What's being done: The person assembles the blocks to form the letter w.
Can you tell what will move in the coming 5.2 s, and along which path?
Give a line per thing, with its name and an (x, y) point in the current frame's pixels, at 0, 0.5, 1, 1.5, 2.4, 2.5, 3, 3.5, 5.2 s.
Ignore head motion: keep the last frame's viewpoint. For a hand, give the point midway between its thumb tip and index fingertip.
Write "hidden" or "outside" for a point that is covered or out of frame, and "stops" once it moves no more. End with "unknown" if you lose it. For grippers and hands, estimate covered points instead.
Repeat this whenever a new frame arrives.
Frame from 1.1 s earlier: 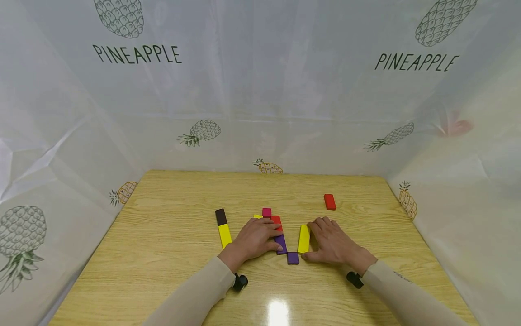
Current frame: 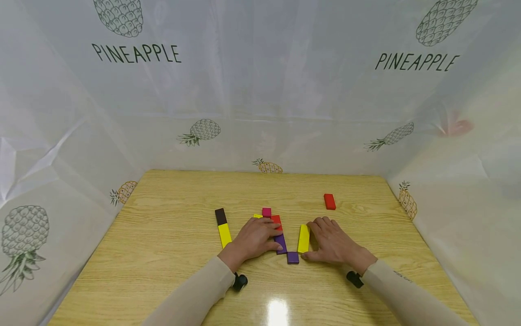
red rectangular block: (330, 201) (330, 201) (330, 201) (329, 201) (329, 203) (329, 204) (327, 204) (315, 206) (307, 214)
right hand: (308, 243) (314, 229) (333, 206) (336, 203) (336, 206) (336, 207) (335, 208) (322, 211) (314, 215)

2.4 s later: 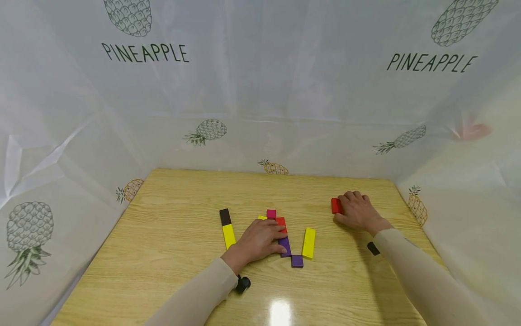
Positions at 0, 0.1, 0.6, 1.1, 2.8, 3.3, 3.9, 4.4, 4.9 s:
red rectangular block: (336, 206) (336, 207) (334, 207) (322, 209) (313, 217) (313, 219) (312, 220) (312, 220) hidden
right hand: (343, 209) (343, 211) (342, 211) (329, 214) (320, 218) (319, 221) stops

